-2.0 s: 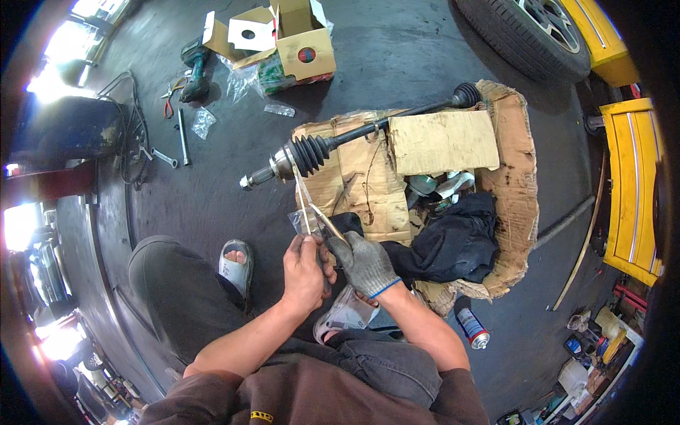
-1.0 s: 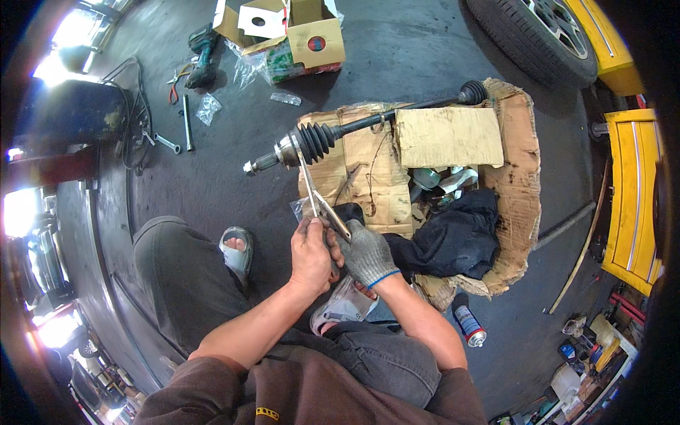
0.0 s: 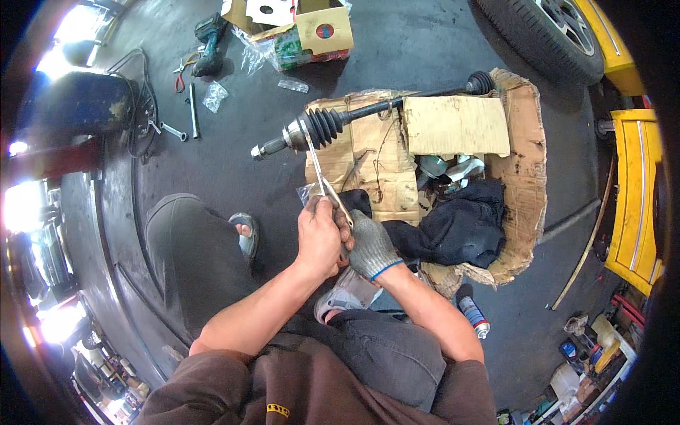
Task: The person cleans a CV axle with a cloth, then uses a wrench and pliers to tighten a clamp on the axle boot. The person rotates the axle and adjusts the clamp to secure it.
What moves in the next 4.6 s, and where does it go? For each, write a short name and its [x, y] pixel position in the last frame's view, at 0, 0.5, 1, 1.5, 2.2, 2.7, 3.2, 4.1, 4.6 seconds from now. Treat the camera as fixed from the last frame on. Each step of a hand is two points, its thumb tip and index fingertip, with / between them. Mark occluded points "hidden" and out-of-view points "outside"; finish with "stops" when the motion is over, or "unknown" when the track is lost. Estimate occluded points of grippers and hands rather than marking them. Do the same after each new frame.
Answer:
CV axle with black rubber boots: [358, 114] [358, 114] [358, 114] [358, 114] [358, 114] [358, 114] [358, 114] [358, 114] [376, 130]
silver locking pliers: [338, 203] [345, 205] [348, 208] [351, 212] [358, 218] [359, 216] [358, 210] [355, 206] [353, 192]
long screwdriver with orange handle: [324, 193] [330, 194] [332, 195] [337, 200] [347, 209] [349, 208] [346, 199] [306, 240] [276, 231]
left hand: [327, 199]/[336, 207] [336, 202]/[345, 209] [338, 202]/[346, 210] [341, 207]/[350, 216] [347, 214]/[356, 223] [350, 211]/[355, 217] [346, 203]/[351, 209] [311, 250]/[314, 252] [319, 170]/[307, 118]
right hand: [342, 230]/[341, 227] [349, 240]/[353, 236] [350, 240]/[354, 237] [354, 244]/[357, 243] [361, 251]/[362, 252] [363, 249]/[363, 249] [364, 242]/[367, 241] [352, 235]/[367, 235] [349, 228]/[357, 223]

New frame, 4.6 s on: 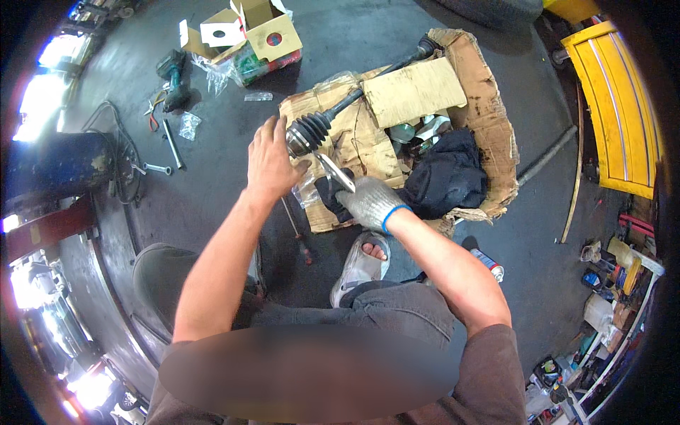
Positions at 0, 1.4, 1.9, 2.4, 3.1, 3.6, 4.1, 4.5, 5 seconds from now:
CV axle with black rubber boots: [340, 107] [336, 102] [332, 100] [335, 99] [352, 76] [289, 148] [288, 143] [328, 100] [342, 100]
silver locking pliers: [337, 173] [335, 142] [337, 139] [323, 145] [306, 110] [300, 91] [296, 84] [287, 88] [270, 86]
left hand: [301, 161]/[280, 118] [309, 144]/[321, 116] [320, 143]/[330, 118] [315, 149]/[323, 116] [306, 128]/[316, 96] [317, 126]/[316, 87] [314, 121]/[305, 84] [307, 110]/[300, 91] [292, 102]/[290, 83]
right hand: [341, 206]/[348, 201] [351, 165]/[366, 159] [351, 125]/[347, 146] [330, 144]/[324, 154] [302, 89]/[310, 97] [304, 48]/[304, 72] [286, 55]/[293, 67] [336, 156]/[340, 164] [315, 154]/[304, 157]

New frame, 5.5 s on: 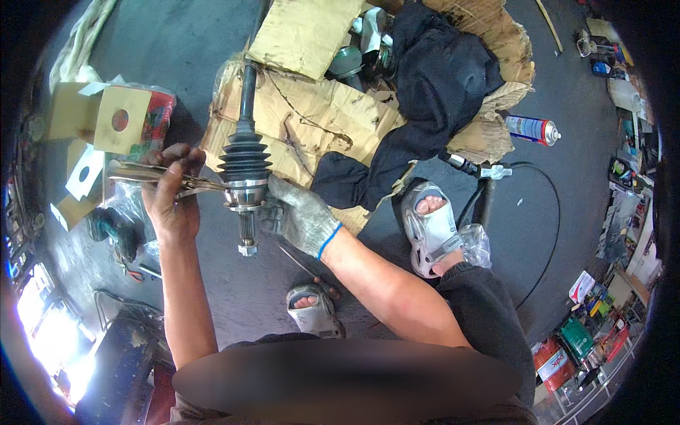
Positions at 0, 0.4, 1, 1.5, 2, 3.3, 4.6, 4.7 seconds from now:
CV axle with black rubber boots: [248, 96] [249, 98] [254, 92] [253, 94] [250, 97] [263, 88] [258, 93] [257, 93]
silver locking pliers: [159, 177] [162, 180] [203, 230] [237, 259] stops
long screwdriver with orange handle: [310, 274] [310, 274] [310, 274] [310, 274] [310, 274] [343, 198] [212, 207] [210, 203]
left hand: [174, 167]/[162, 147] [164, 168]/[162, 156] [224, 237]/[193, 223] [253, 176]/[226, 161] [220, 171]/[255, 163] [247, 164]/[276, 159] [242, 166]/[274, 159] [242, 166]/[274, 158]
right hand: [268, 178]/[249, 180] [270, 181]/[255, 178] [278, 179]/[275, 187] [279, 179]/[273, 186] [278, 196]/[277, 206] [365, 220]/[362, 212] [237, 142]/[266, 197] [225, 145]/[265, 198]

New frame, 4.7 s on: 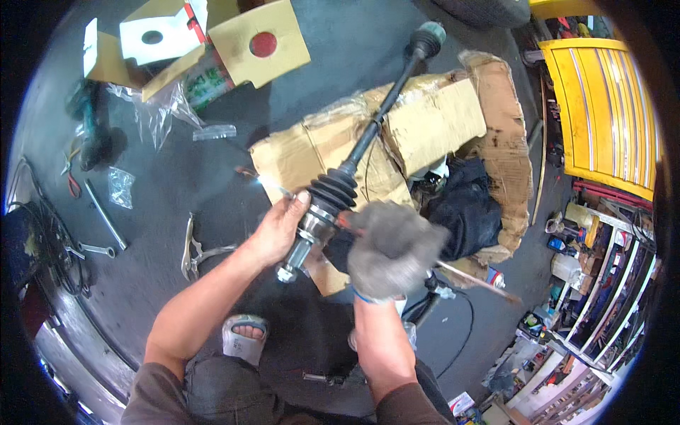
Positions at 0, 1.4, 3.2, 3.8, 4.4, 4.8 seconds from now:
long screwdriver with orange handle: [433, 260] [446, 286] [369, 227] [359, 224] [352, 233] [352, 230]
right hand: [460, 234]/[399, 260] [480, 254]/[427, 271] [393, 213]/[383, 228] [377, 239]/[367, 212] [377, 241]/[358, 217] [382, 239]/[357, 212]

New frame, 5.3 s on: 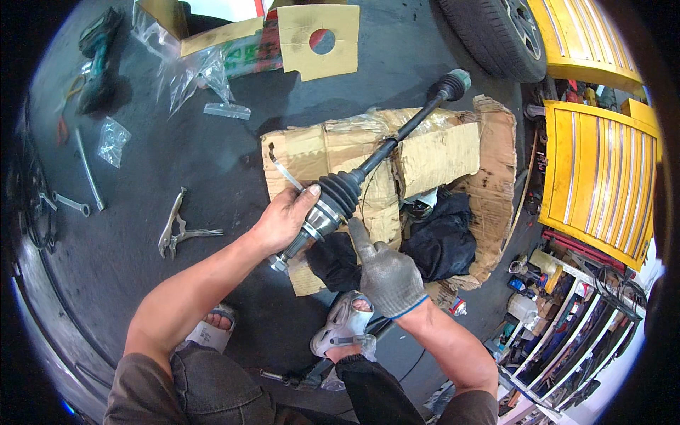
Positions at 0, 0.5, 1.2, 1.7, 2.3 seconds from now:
right hand: [371, 267]/[359, 219] [362, 254]/[351, 225] [369, 255]/[354, 216] [361, 251]/[359, 216] [349, 239]/[351, 243]

